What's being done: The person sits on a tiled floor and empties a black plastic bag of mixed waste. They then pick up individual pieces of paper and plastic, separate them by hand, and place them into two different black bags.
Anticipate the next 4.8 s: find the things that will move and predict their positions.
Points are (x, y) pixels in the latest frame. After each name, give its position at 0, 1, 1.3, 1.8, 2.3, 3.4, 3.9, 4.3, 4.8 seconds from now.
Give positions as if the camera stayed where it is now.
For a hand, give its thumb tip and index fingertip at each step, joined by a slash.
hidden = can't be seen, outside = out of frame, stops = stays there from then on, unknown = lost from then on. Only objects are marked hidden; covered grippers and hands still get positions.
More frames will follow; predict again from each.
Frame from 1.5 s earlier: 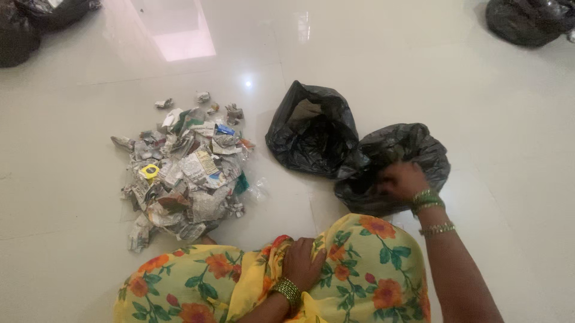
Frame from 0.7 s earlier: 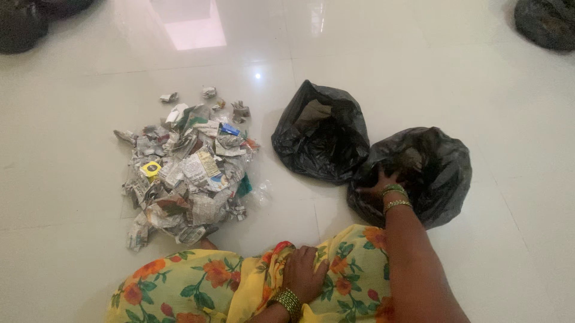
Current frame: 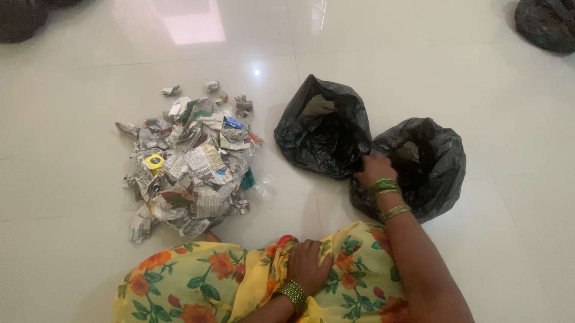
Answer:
round-mouthed black plastic bag: (410, 169) (409, 170) (411, 173) (409, 175) (406, 193) stops
newspaper scrap with blue and yellow print: (208, 163) (208, 163) (208, 163) (208, 163) (208, 163) (267, 214) (285, 216) (289, 219) (282, 221)
left hand: (332, 256)/(321, 246) (332, 258)/(320, 248) (331, 258)/(321, 249) (331, 260)/(321, 253) (274, 235)/(263, 214) (249, 216)/(244, 198) (273, 221)/(267, 206) (272, 218)/(276, 211) (284, 235)/(277, 204)
right hand: (356, 178)/(365, 159) (389, 150)/(394, 149) (367, 177)/(382, 164) (353, 190)/(373, 171) (333, 199)/(345, 183) (301, 208)/(293, 197) (290, 217)/(291, 201) (296, 216)/(293, 211) (299, 213)/(290, 210)

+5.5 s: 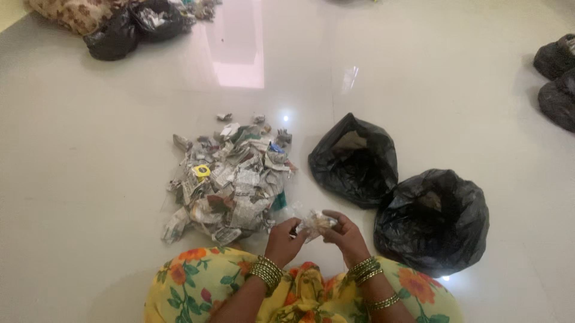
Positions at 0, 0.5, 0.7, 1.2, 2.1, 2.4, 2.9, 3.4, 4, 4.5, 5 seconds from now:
newspaper scrap with blue and yellow print: (314, 224) (313, 229) (313, 233) (310, 236) (309, 236) (310, 230) (309, 231) (321, 227) (409, 217) (416, 223) (416, 223)
left hand: (308, 230)/(303, 226) (308, 231)/(307, 226) (306, 232)/(307, 224) (302, 228)/(308, 226) (307, 232)/(309, 230) (310, 232)/(312, 220) (309, 233)/(308, 223) (315, 240)/(308, 219) (308, 286)/(310, 266) (307, 287)/(308, 268) (297, 255)/(287, 233)
right hand: (324, 231)/(324, 217) (321, 231)/(319, 229) (321, 232)/(318, 226) (318, 237)/(314, 224) (319, 232)/(315, 228) (319, 234)/(316, 225) (315, 235)/(313, 232) (331, 229)/(330, 227) (413, 219)/(426, 213) (370, 245)/(380, 227) (364, 228)/(377, 209)

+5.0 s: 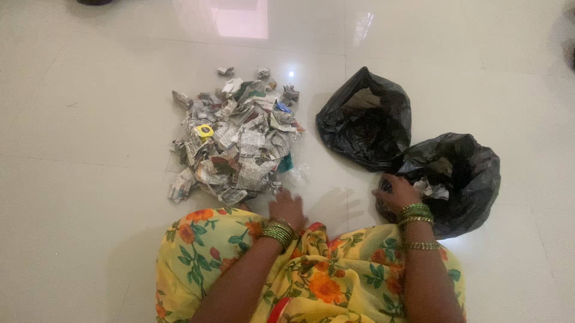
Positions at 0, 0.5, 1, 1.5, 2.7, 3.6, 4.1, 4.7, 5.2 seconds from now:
squarish newspaper scrap: (252, 143) (252, 143) (321, 201) (322, 209) (321, 208) (321, 208) (329, 208) (437, 186) (437, 186)
left hand: (305, 220)/(295, 199) (284, 194)/(259, 171) (316, 205)/(314, 192) (308, 204)/(315, 201) (312, 201)/(316, 198) (314, 207)/(314, 204) (319, 214)/(315, 202) (312, 247)/(313, 242) (313, 251)/(313, 241)
right hand: (373, 194)/(387, 175) (340, 227)/(341, 195) (334, 199)/(326, 198) (335, 204)/(331, 202) (330, 204)/(323, 200) (323, 207)/(322, 203) (337, 205)/(333, 199) (355, 201)/(357, 184) (301, 212)/(301, 197)

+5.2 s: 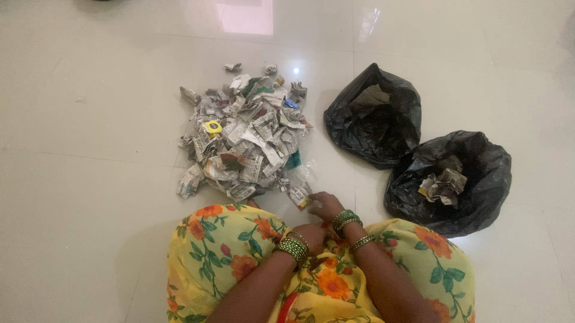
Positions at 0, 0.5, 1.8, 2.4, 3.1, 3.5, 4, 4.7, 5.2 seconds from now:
small newspaper scrap with yellow edge: (300, 196) (337, 198) (331, 206) (333, 201) (331, 206) (328, 202) (330, 205) (445, 199) (444, 192)
left hand: (321, 249)/(320, 239) (303, 199)/(305, 194) (324, 197)/(323, 195) (327, 201)/(324, 200) (322, 198)/(323, 198) (324, 201)/(323, 193) (325, 201)/(324, 198) (328, 222)/(323, 211) (325, 234)/(321, 220)
right hand: (308, 210)/(308, 196) (343, 195)/(349, 193) (339, 201)/(333, 200) (332, 201)/(334, 197) (339, 203)/(330, 200) (332, 203)/(329, 194) (335, 202)/(333, 198) (438, 192)/(457, 189) (432, 197)/(461, 183)

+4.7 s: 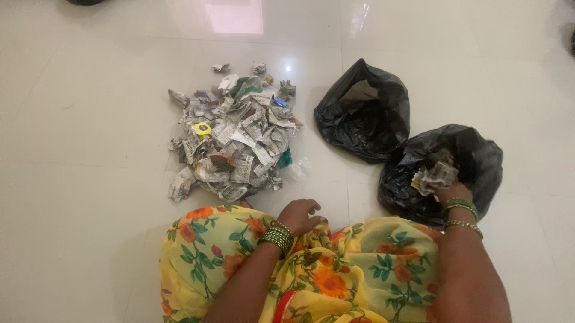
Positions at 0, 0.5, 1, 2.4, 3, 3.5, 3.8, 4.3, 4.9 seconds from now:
round-mouthed black plastic bag: (440, 175) (446, 175) (455, 173) (437, 179) stops
clear plastic wrapper: (299, 168) (299, 168) (299, 168) (299, 168) (306, 188) (330, 198) (326, 198) (325, 193) (314, 196)
left hand: (322, 221)/(316, 210) (319, 233)/(314, 219) (317, 235)/(313, 225) (318, 248)/(316, 235) (297, 200)/(290, 188) (324, 201)/(326, 200) (320, 195)/(319, 198) (317, 196)/(316, 191) (302, 186)/(309, 186)
right hand: (431, 187)/(451, 182) (426, 191)/(455, 176) (422, 181)/(467, 161) (323, 191)/(317, 172) (314, 186)/(316, 182) (336, 189)/(338, 175) (332, 191)/(330, 184) (331, 191)/(329, 183) (321, 196)/(318, 189)

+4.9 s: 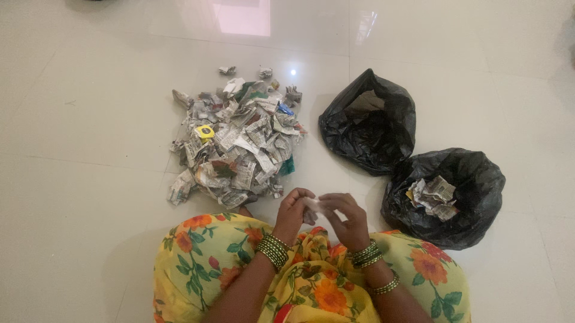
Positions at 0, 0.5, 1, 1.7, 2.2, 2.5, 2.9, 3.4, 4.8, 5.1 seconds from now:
clear plastic wrapper: (317, 208) (321, 204) (321, 207) (320, 204) (321, 208) (318, 207) (320, 203) (367, 156) hidden hidden
small crumpled scrap with clear film: (277, 190) (277, 190) (277, 190) (277, 190) (277, 190) (277, 190) (277, 190) (277, 190) (296, 193) (317, 187)
left hand: (305, 198)/(312, 198) (317, 203)/(319, 199) (317, 203)/(323, 201) (320, 206)/(320, 200) (319, 210)/(316, 209) (319, 205)/(317, 206) (313, 196)/(317, 202) (324, 249)/(325, 233) (321, 255)/(325, 235) (315, 236)/(309, 227)
right hand: (325, 210)/(322, 203) (330, 206)/(328, 195) (332, 206)/(329, 203) (328, 206)/(327, 201) (325, 208)/(326, 206) (325, 207)/(325, 203) (333, 199)/(332, 196) (375, 155)/(375, 152) (302, 196)/(300, 180) (325, 192)/(324, 177)

